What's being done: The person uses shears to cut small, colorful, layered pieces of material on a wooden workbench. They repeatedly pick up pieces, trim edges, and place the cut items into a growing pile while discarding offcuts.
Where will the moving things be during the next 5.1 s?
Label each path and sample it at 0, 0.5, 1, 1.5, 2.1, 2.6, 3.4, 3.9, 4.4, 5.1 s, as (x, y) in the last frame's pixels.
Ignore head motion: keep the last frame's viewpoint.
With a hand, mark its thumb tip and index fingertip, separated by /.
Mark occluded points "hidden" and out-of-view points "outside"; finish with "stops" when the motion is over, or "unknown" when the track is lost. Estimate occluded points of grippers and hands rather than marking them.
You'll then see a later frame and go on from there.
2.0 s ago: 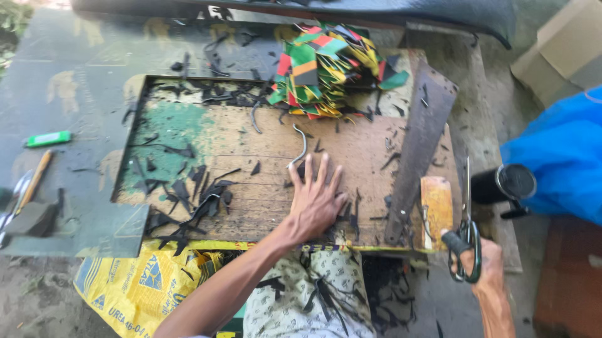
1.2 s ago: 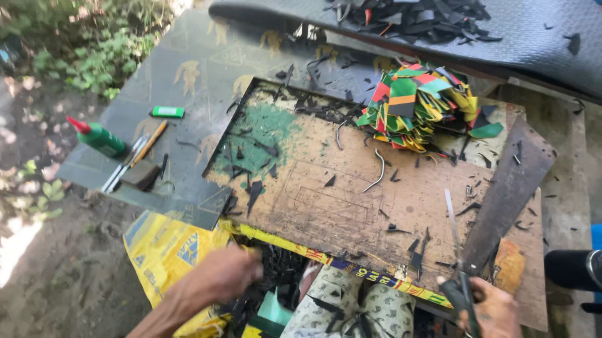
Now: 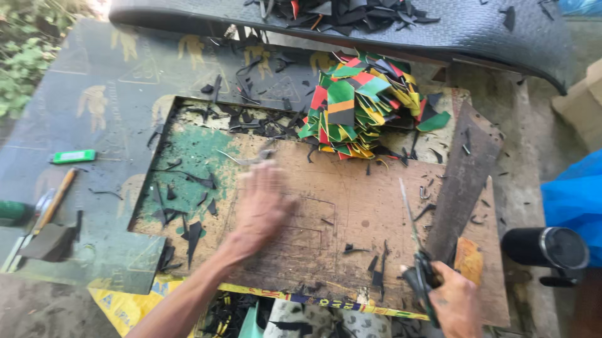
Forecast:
black-handled metal shears: (420, 252) (414, 252) (409, 248) (392, 259) (405, 264) (439, 263) (441, 274) (431, 276) (431, 274) (453, 265)
curved white-edged offcut strip: (241, 161) (175, 133) (224, 177) (204, 193) stops
left hand: (301, 196)/(280, 162) (218, 191)/(223, 200) (201, 179)/(198, 169) (340, 115)/(298, 94) (360, 98)/(323, 72) (413, 117)/(418, 93) (424, 86)/(412, 85) (398, 96)/(385, 88) (428, 89)/(411, 90) (429, 84)/(438, 69)
right hand: (425, 288)/(425, 267) (418, 283)/(423, 266) (426, 289)/(422, 265) (412, 287)/(410, 269) (405, 285)/(415, 273) (429, 295)/(445, 282) (427, 292)/(441, 287) (424, 288)/(438, 285) (425, 292)/(438, 291) (438, 283)/(450, 286)

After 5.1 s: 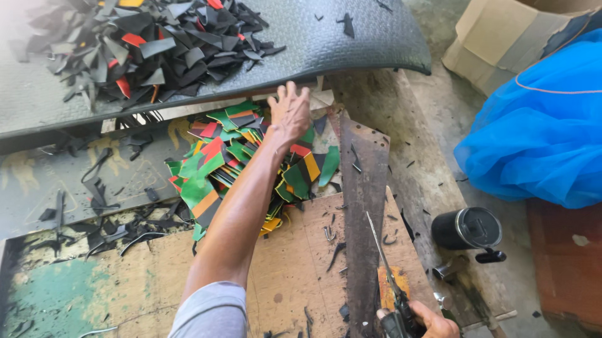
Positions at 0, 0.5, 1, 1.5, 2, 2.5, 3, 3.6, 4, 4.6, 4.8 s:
black-handled metal shears: (393, 284) (396, 286) (396, 294) (394, 304) (400, 307) (389, 312) outside outside outside (161, 337) (161, 337)
yellow, black, green and red striped piece: (301, 141) (302, 145) (308, 119) (228, 174) (231, 176) hidden hidden hidden hidden hidden hidden
green pieces with yellow and black bands: (306, 172) (306, 172) (306, 172) (306, 172) (326, 168) (251, 135) (215, 177) stops
left hand: (303, 111)/(306, 95) (304, 146)/(300, 119) (308, 124)/(303, 97) (230, 168)/(216, 128) (317, 166)/(319, 153) (259, 146)/(253, 130) outside/(265, 312) outside outside outside outside
right hand: (385, 313)/(398, 309) (385, 315)/(398, 311) (386, 321)/(400, 318) (385, 329)/(401, 325) (387, 331)/(404, 326) outside/(394, 322) outside outside outside outside outside

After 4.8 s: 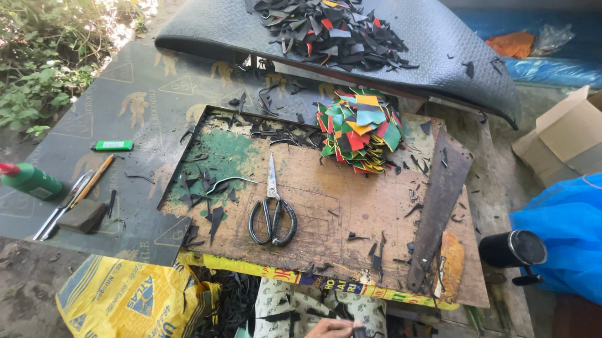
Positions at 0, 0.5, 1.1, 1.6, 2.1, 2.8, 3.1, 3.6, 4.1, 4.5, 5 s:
black rubber finger guard: (361, 332) hidden hidden (342, 334) (368, 328) (368, 333) (364, 328) (371, 321) (373, 296) (372, 279) (328, 250)
left hand: (349, 337)/(350, 327) (346, 336)/(345, 330) outside (320, 289)/(321, 295) (363, 322)/(355, 316) (369, 332)/(363, 323) (367, 326)/(353, 316) (369, 316)/(358, 307) (355, 286)/(356, 266) (363, 273)/(367, 261) (320, 247)/(322, 247)
right hand: (369, 306)/(355, 302) (369, 312)/(355, 303) (376, 324)/(375, 301) (379, 320)/(351, 309) (370, 304)/(355, 298) (357, 309)/(349, 301) (357, 312)/(352, 302) (366, 308)/(366, 293) (375, 285)/(387, 268) (364, 271)/(392, 258) (364, 282)/(372, 279)

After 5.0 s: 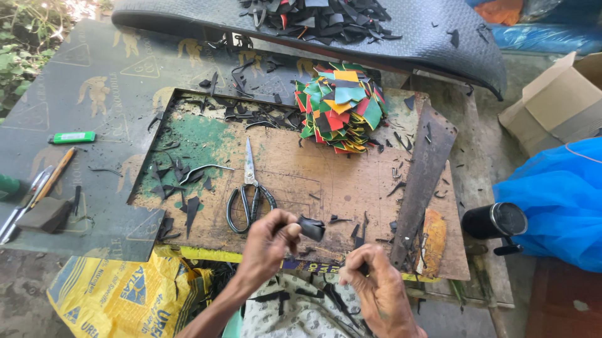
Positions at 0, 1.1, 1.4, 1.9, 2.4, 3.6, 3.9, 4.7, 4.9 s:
black-handled metal shears: (250, 184) (250, 184) (250, 184) (250, 184) (250, 184) (246, 185) (249, 168) (106, 311) (101, 316)
black rubber finger guard: (311, 228) (306, 244) (306, 252) (164, 169) hidden hidden (439, 190) stops
cluster of black rubber trimmings: (178, 188) (178, 188) (178, 188) (178, 188) (178, 188) (178, 188) (178, 188) (178, 188) (181, 203)
left hand: (301, 227)/(302, 227) (302, 245)/(303, 230) (289, 250)/(287, 250) (161, 167)/(160, 167) (149, 180)/(151, 167) (260, 194)/(236, 171) (259, 180)/(239, 167) (113, 325)/(104, 297) (102, 329)/(95, 302)
right hand: (345, 260)/(353, 256) (292, 293)/(313, 224) (283, 294)/(296, 228) (309, 266)/(308, 244) (247, 222)/(249, 202) (421, 196)/(429, 177) (372, 211)/(380, 189) (220, 177)/(222, 153) (199, 195)/(192, 179)

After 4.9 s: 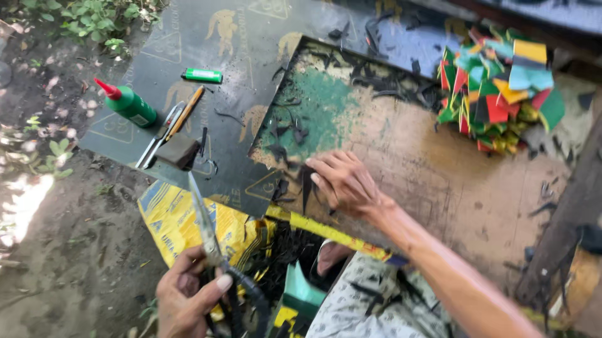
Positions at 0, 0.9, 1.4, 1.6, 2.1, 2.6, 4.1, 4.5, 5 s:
black-handled metal shears: (215, 259) (260, 211) (248, 208) (267, 217) (326, 166) (323, 158) stops
large stack of multicoloured cut pieces: (497, 89) (497, 89) (497, 89) (497, 89) (497, 89) (497, 89) (550, 74) (451, 165) (441, 170)
left hand: (224, 278)/(215, 248) (270, 233)/(261, 203) (260, 227)/(251, 197) (275, 236)/(269, 209) (322, 162)/(321, 141) (447, 81)/(439, 97) (562, 74)/(534, 62) (434, 171)/(415, 152) (430, 189)/(399, 135)
right hand: (315, 168)/(309, 148) (338, 201)/(334, 175) (337, 295)/(335, 278) (378, 286)/(380, 266) (446, 294)/(452, 290) outside (549, 93)/(574, 60) (434, 180)/(471, 143) (474, 175)/(477, 158)

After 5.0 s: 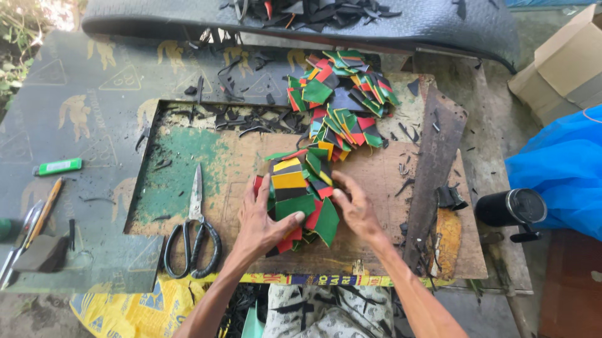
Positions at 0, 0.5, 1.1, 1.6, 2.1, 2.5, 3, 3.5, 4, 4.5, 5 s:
small fanned stack of green, red and yellow pieces: (340, 130) (348, 127) (359, 114) (384, 149) (398, 167) (384, 187) (374, 198) (384, 211) (374, 217) (375, 221) (384, 221)
red, black and green striped piece: hidden hidden hidden (329, 123) (342, 120) (309, 167) (284, 268) (282, 269) (288, 271) (277, 236) (281, 190)
left hand: (301, 218)/(263, 176) (309, 131)/(305, 118) (333, 134)/(320, 133) (335, 131)/(326, 131) (340, 127)/(334, 108) (308, 177)/(301, 165) (291, 279)/(296, 242) (293, 271)/(294, 243) (299, 272)/(302, 244) (284, 235)/(281, 207) (286, 190)/(272, 172)
right hand: (336, 191)/(339, 173) (341, 161)/(356, 129) (361, 144)/(361, 124) (387, 186)/(389, 166) (383, 201)/(391, 168) (376, 208)/(393, 182) (360, 214)/(379, 181) (370, 194)/(376, 203) (355, 219)/(370, 197) (372, 223)/(379, 201) (375, 205)/(380, 183)

